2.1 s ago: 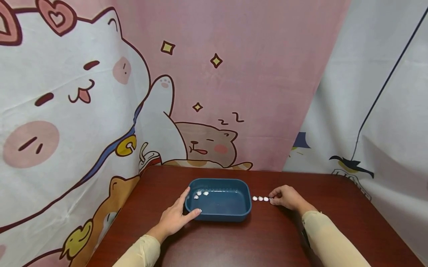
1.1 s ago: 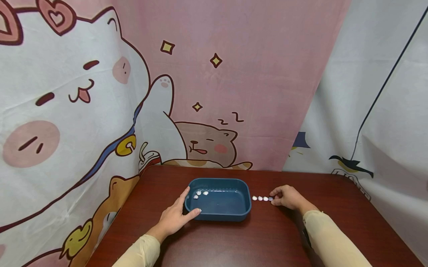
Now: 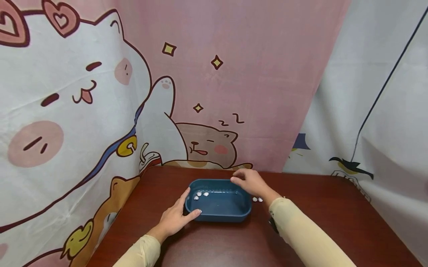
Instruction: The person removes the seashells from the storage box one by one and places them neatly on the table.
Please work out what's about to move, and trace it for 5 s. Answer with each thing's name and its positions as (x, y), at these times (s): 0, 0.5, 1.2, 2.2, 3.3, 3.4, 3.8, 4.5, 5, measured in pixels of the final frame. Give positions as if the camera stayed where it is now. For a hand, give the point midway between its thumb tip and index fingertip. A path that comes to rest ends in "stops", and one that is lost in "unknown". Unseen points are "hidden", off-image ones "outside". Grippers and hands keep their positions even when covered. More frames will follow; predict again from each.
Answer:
white and purple seashell: (206, 194) hidden hidden hidden hidden hidden (240, 181) (283, 183) (283, 194)
right hand: (237, 179) (210, 198) (234, 206) (228, 206) (227, 205) (226, 202) (245, 182) (287, 184) (288, 196)

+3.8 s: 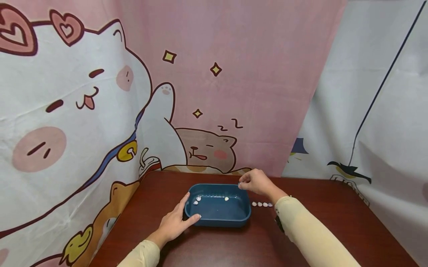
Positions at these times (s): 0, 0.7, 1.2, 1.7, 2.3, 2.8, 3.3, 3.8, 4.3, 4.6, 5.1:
white and purple seashell: (239, 185) (281, 187) (282, 198) (276, 202) stops
right hand: (244, 186) (286, 188) (287, 200) (281, 204) (280, 205) (280, 206) (281, 208) (259, 186) (198, 204) (200, 208) (215, 209)

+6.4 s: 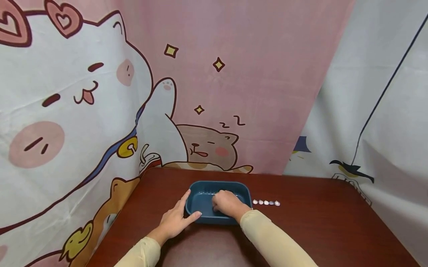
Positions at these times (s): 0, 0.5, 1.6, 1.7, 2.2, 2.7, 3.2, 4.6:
pale pink seashell: hidden hidden hidden (216, 202) (266, 182) (288, 203) (283, 203) (283, 203)
right hand: (218, 210) (216, 209) (220, 208) (220, 204) (270, 184) (292, 204) (288, 205) (287, 205)

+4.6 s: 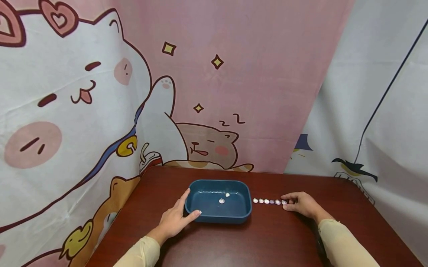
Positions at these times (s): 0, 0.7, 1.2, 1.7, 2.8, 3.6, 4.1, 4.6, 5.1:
round whitish seashell: (221, 201) (221, 201) (221, 201) (221, 201) (222, 203) (223, 203) (224, 204) (224, 199) (275, 184)
right hand: (288, 204) (288, 199) (232, 198) (224, 204) (226, 204) (226, 205) (228, 206) (228, 200) (279, 186)

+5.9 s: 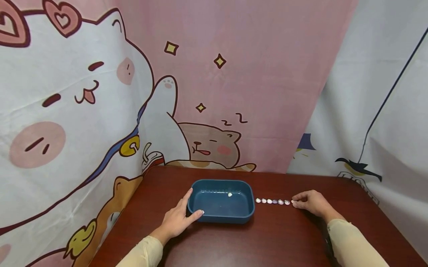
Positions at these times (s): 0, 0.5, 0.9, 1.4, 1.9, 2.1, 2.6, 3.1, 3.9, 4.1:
small white seashell: (230, 194) (230, 194) (230, 194) (230, 194) (230, 194) (230, 194) hidden hidden (227, 201) (225, 202)
right hand: (298, 203) (298, 204) (298, 204) (299, 204) (285, 179) (256, 180) (230, 196) (232, 199) (231, 204) (230, 204)

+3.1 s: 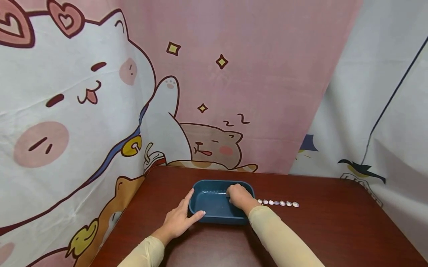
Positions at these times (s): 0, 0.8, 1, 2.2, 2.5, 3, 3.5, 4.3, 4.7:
right hand: (234, 199) (232, 205) (231, 205) (226, 204) (226, 207) (233, 204) (229, 205) (230, 209) (231, 211)

